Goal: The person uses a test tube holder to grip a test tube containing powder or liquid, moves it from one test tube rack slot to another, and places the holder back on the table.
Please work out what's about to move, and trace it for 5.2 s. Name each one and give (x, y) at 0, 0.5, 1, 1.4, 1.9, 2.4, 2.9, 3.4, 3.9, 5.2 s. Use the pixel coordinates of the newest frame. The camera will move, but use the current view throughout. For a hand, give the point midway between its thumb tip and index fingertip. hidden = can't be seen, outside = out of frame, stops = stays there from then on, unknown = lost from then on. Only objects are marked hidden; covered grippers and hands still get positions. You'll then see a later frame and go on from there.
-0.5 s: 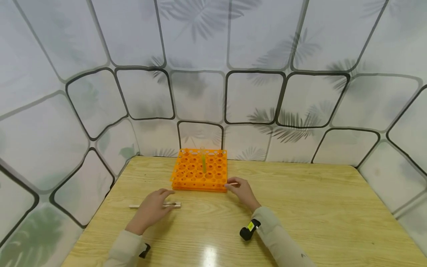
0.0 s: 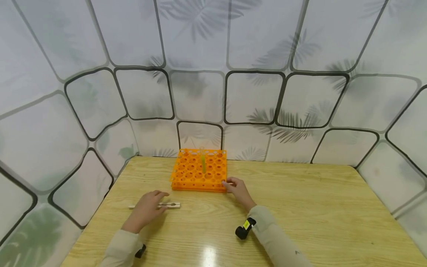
left hand: (168, 201) (164, 202) (164, 204) (162, 206) (160, 205) (160, 205) (160, 206) stops

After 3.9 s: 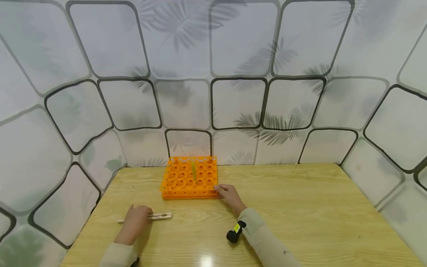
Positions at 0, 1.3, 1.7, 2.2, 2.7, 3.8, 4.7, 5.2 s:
wooden test tube holder clamp: (151, 217) (151, 217) (155, 215) (161, 216) (168, 213) (171, 203) (171, 197) (170, 194)
left hand: (152, 218) (151, 219) (155, 217) (162, 218) (170, 215) (173, 207) (173, 200) (173, 195)

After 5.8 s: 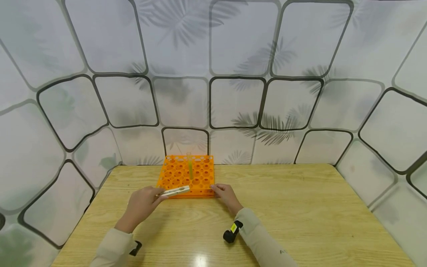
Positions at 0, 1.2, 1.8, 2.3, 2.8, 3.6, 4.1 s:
wooden test tube holder clamp: (165, 194) (167, 191) (169, 185) (168, 175) (168, 165) (170, 157) (171, 157)
left hand: (167, 195) (168, 195) (168, 191) (168, 180) (165, 172) (170, 164) (167, 163)

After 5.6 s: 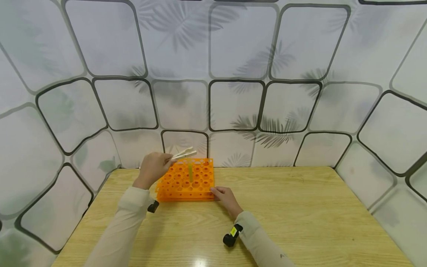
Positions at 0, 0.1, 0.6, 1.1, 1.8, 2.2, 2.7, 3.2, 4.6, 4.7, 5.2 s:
wooden test tube holder clamp: (173, 157) (174, 158) (174, 161) (174, 162) (175, 165) (175, 166) (175, 167) (176, 171) (177, 175) stops
left hand: (171, 163) (171, 164) (172, 166) (171, 167) (175, 169) (174, 172) (173, 174) (176, 175) (177, 179) stops

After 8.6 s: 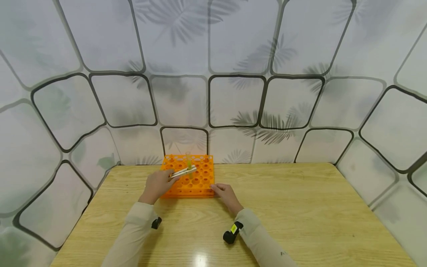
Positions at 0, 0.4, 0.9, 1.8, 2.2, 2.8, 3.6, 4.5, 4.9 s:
wooden test tube holder clamp: (175, 174) (176, 174) (176, 174) (175, 169) (174, 168) (176, 165) (182, 165) stops
test tube with yellow contents: (190, 168) (190, 168) (190, 167) (190, 163) (189, 160) (191, 158) (196, 157) stops
left hand: (177, 180) (177, 180) (177, 180) (176, 175) (175, 172) (177, 170) (185, 167) (186, 165) (187, 163)

